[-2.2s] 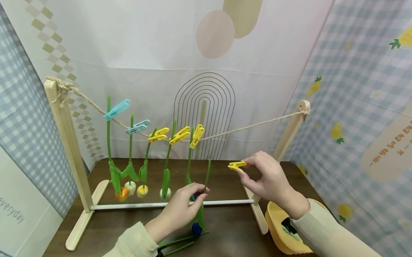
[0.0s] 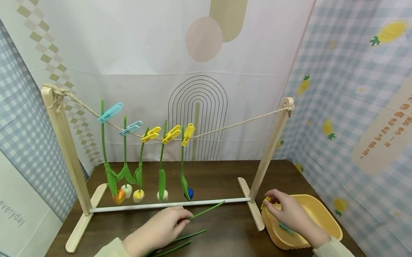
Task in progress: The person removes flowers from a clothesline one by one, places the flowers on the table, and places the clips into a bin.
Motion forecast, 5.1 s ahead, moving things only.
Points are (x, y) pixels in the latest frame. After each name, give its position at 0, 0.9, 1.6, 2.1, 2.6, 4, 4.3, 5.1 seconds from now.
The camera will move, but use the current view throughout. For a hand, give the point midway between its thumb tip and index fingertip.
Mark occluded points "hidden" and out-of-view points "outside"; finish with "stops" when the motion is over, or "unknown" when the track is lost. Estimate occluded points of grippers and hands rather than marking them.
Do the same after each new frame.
blue tulip: (188, 219) (183, 235) (181, 240) (179, 240) (171, 246) stops
yellow clothespin: (267, 202) (285, 210) (284, 220) (281, 221) hidden hidden hidden hidden
left hand: (193, 220) (187, 236) (185, 244) (182, 244) (185, 231) (182, 167) (187, 164) (188, 167)
right hand: (265, 200) (286, 209) (285, 220) (280, 215) (268, 207) (205, 140) (198, 132) (188, 132)

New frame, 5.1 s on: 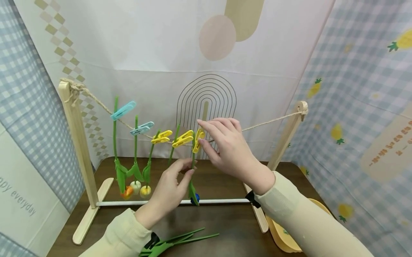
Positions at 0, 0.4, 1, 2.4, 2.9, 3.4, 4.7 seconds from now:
blue tulip: (192, 171) (192, 172) (192, 177) (195, 191) (192, 197) (193, 209) (195, 219)
yellow clothespin: (199, 141) (199, 142) (200, 147) (218, 156) (229, 176) (239, 187) (253, 206)
left hand: (197, 167) (196, 168) (197, 172) (200, 191) (201, 194) (204, 205) (202, 217)
right hand: (200, 133) (202, 134) (201, 143) (227, 156) (230, 176) (239, 186) (253, 204)

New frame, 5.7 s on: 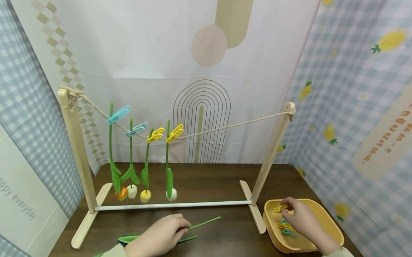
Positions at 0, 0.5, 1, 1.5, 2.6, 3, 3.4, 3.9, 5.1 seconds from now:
blue tulip: (182, 231) (181, 236) (177, 248) stops
yellow clothespin: (281, 208) (282, 216) (274, 218) (274, 218) (274, 218) hidden hidden hidden hidden
white tulip: (169, 166) (169, 166) (169, 166) (169, 166) (169, 166) (170, 168) (171, 170) (172, 171) (166, 185)
yellow clothespin: (174, 133) (174, 133) (174, 133) (174, 133) (174, 133) (174, 133) (174, 138) (173, 147) (196, 166)
left hand: (192, 230) (188, 238) (188, 236) (187, 200) (171, 158) (174, 160) (176, 161) (176, 165) (174, 177)
right hand: (280, 208) (283, 217) (278, 213) (254, 195) (192, 132) (182, 129) (180, 134) (178, 146) (200, 165)

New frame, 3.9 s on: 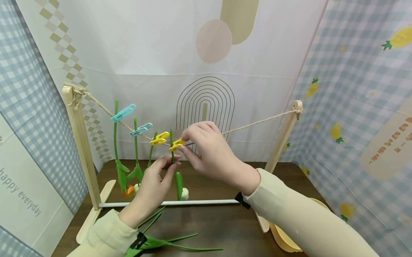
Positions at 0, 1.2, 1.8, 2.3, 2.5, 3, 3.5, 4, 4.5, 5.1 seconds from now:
white tulip: (176, 169) (170, 183) (166, 186) (169, 192) (170, 193) (171, 198) (173, 203) (172, 204) (163, 210) (159, 220)
yellow clothespin: (178, 145) (201, 165) (217, 180) (228, 183) (229, 185) (241, 191) (264, 198) (279, 201) (281, 205) (280, 209)
left hand: (181, 163) (179, 175) (178, 180) (181, 187) (181, 190) (184, 194) (185, 199) (184, 203) (174, 210) (172, 221)
right hand: (183, 144) (204, 164) (221, 181) (232, 184) (233, 186) (245, 193) (266, 198) (280, 203) (281, 206) (281, 209)

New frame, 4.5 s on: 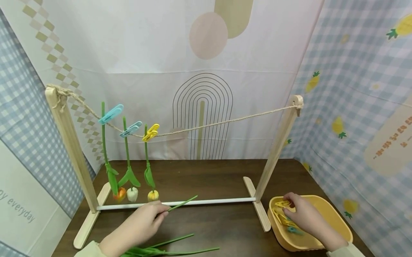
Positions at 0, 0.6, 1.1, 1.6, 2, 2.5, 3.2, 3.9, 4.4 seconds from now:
white tulip: (160, 213) (157, 222) (153, 239) (151, 245) (151, 244) stops
yellow clothespin: (283, 204) (281, 208) (284, 217) (287, 219) (287, 219) (283, 221) hidden hidden hidden
left hand: (172, 213) (170, 224) (172, 236) (169, 242) (169, 244) (174, 228) (174, 217) (172, 216) (173, 222)
right hand: (283, 205) (282, 208) (286, 216) (287, 220) (287, 220) (281, 211) (256, 200) (251, 197) (251, 203)

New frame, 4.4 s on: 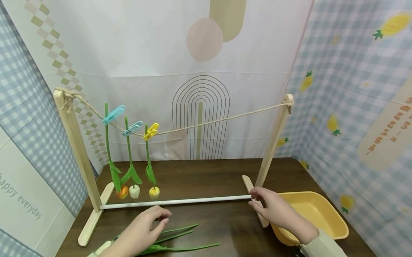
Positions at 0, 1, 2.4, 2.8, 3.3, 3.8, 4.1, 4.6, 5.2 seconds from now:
yellow tulip: (149, 165) (149, 165) (152, 167) (155, 173) (151, 188) (150, 194) (152, 196) (154, 192) (153, 209)
yellow clothespin: (151, 131) (151, 131) (151, 137) (149, 134) (165, 140) (191, 161) (202, 169) (229, 180) (259, 191)
left hand: (173, 217) (158, 186) (154, 153) (158, 157) (154, 165) (156, 174) (161, 176) (171, 186) (174, 203)
right hand: (248, 199) (225, 176) (152, 134) (154, 134) (168, 141) (193, 160) (205, 167) (231, 179) (261, 190)

